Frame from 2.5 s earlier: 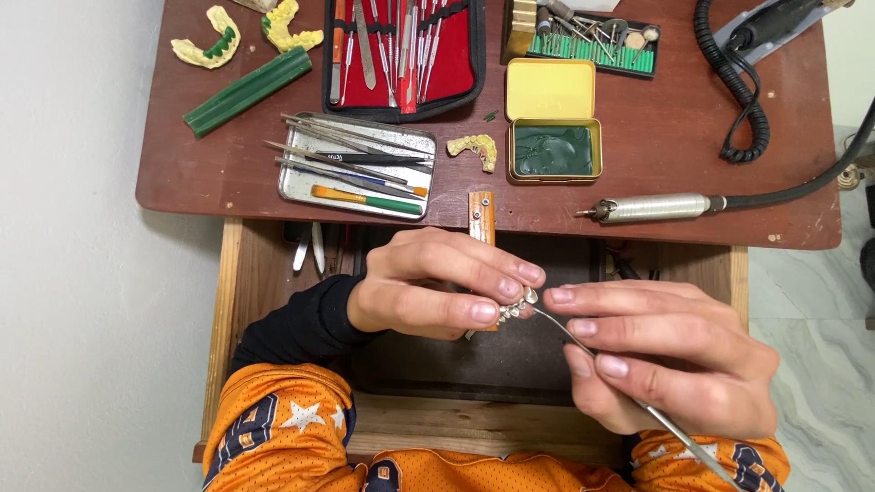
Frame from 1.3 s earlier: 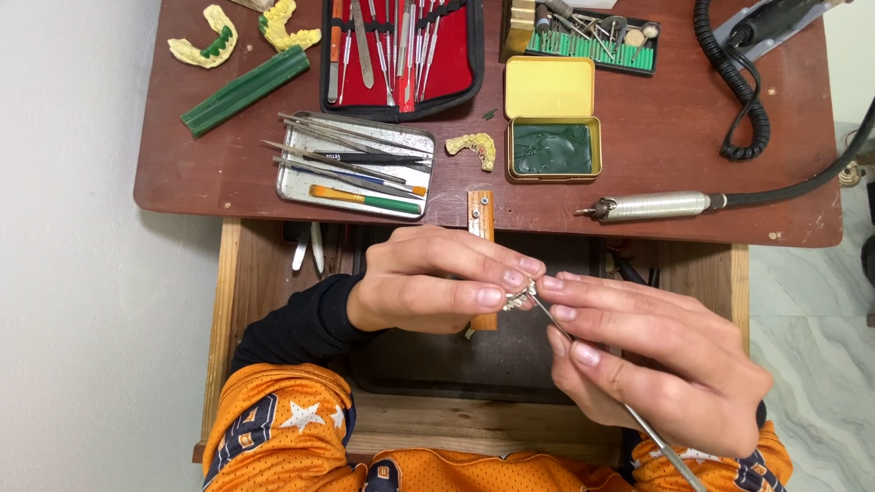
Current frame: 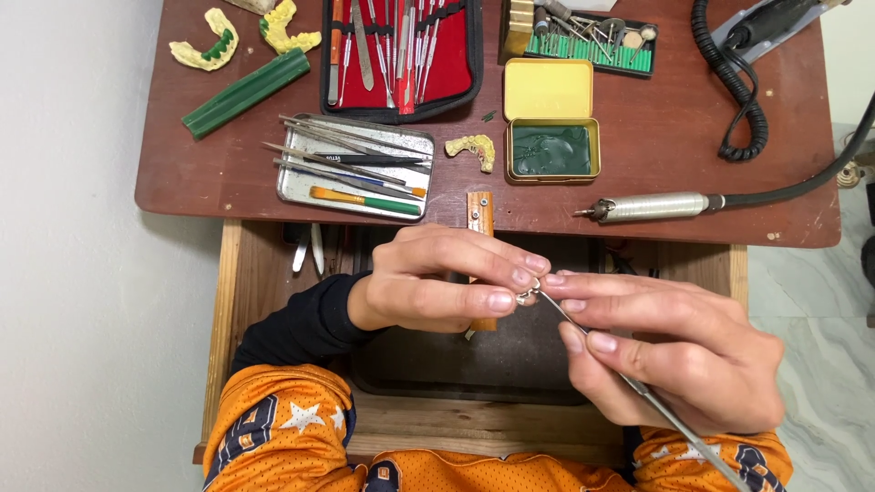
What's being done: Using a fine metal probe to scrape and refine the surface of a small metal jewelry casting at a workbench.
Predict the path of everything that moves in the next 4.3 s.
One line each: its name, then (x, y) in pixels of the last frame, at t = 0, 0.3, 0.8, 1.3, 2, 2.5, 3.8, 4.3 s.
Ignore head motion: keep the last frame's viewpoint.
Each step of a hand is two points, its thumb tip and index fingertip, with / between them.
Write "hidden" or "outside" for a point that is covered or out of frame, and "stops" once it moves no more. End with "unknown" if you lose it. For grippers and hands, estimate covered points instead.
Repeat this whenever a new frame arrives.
long steel probe: (640, 390) (638, 391) (647, 389) (645, 391) (644, 392) (654, 390) (651, 397) (638, 409)
left hand: (513, 307)/(507, 295) (510, 313)/(507, 297) (509, 311)/(506, 295) (510, 309)/(508, 301) (513, 310)/(509, 312) (514, 310)/(508, 311) (512, 311)/(495, 298) (502, 317)/(497, 314)
right hand: (559, 335)/(598, 351) (557, 334)/(587, 346) (561, 337)/(598, 349) (561, 341)/(600, 352) (559, 339)/(588, 349) (570, 342)/(601, 349) (572, 349)/(606, 360) (550, 347)/(583, 362)

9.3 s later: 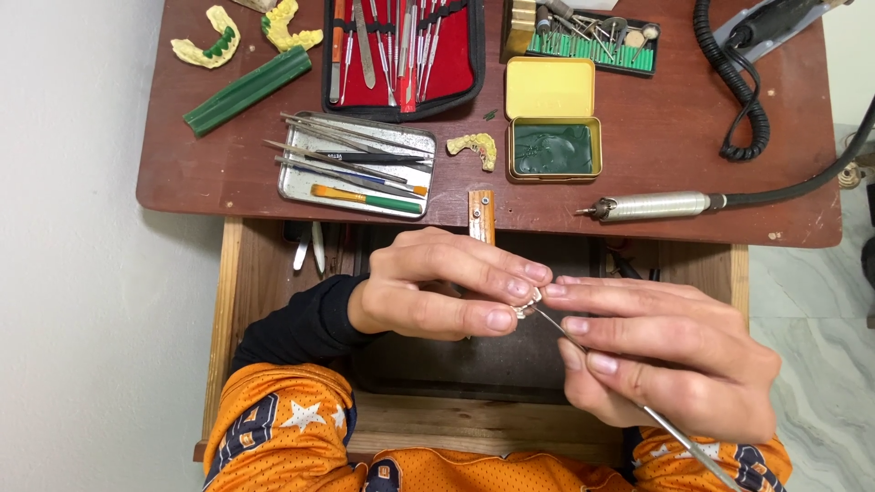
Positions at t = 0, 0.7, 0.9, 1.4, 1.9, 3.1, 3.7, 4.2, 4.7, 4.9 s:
left hand: (508, 324)/(509, 319) (509, 324)/(510, 319) (509, 324)/(508, 318) (513, 315)/(506, 312) (517, 312)/(510, 309) (515, 312)/(503, 300) stops

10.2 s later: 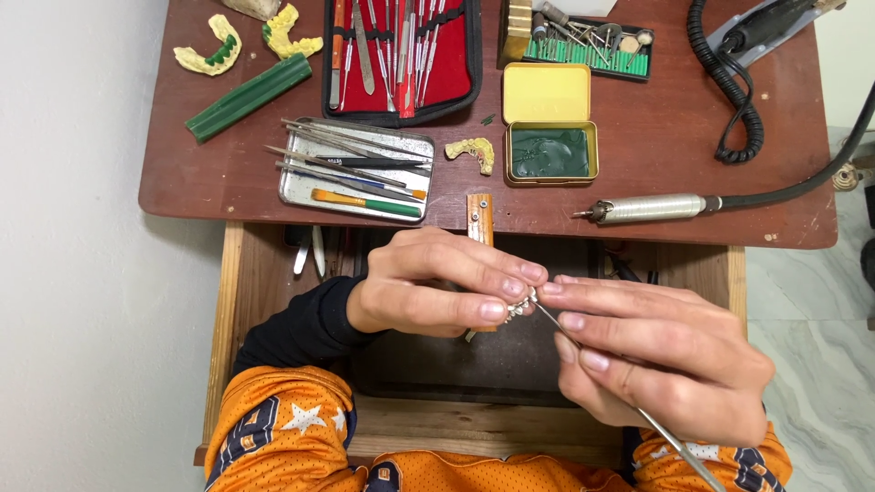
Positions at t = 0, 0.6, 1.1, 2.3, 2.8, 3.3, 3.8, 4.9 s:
long steel probe: (630, 402) (634, 391) (644, 388) (646, 411) (562, 377) (655, 411) (649, 403) (647, 404)
left hand: (508, 315)/(500, 311) (509, 315)/(501, 303) (515, 304)/(509, 296) (519, 314)/(463, 283) (497, 332)/(511, 286) (499, 327)/(514, 295) (500, 317)/(526, 300) (505, 314)/(531, 297)
right hand: (551, 345)/(578, 358) (547, 335)/(577, 342) (556, 329)/(593, 341) (566, 355)/(609, 376) (546, 386)/(593, 402) (547, 362)/(591, 373) (545, 363)/(581, 363) (541, 348)/(582, 360)

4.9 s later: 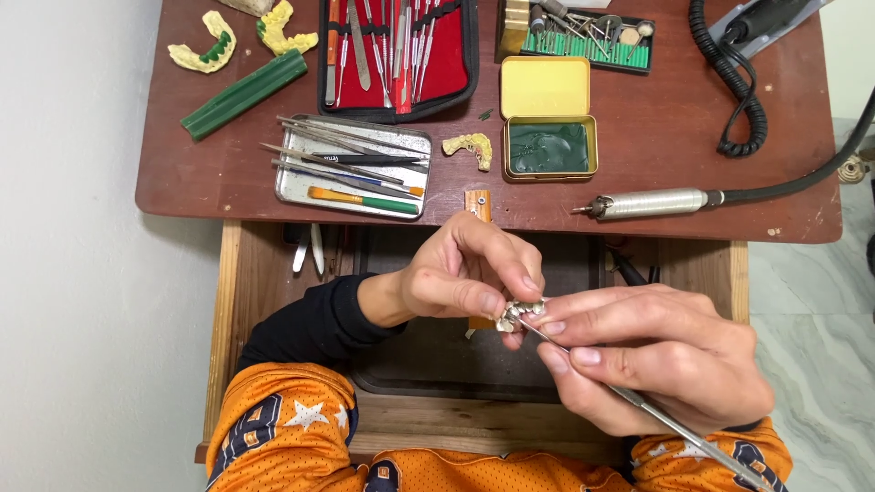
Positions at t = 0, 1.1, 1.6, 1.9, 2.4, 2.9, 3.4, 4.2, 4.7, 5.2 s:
small silver dental grill casting: (518, 313) (521, 311) (521, 316) (520, 315) (522, 312) (526, 306) (527, 301) stops
right hand: (536, 347)/(576, 358) (541, 350)/(579, 361) (537, 355)/(577, 358) (535, 351)/(580, 360) (544, 351)/(585, 364) (545, 347)/(586, 357) (545, 341)/(586, 355) (541, 342)/(580, 351) (561, 347)/(596, 354) (542, 340)/(586, 350)

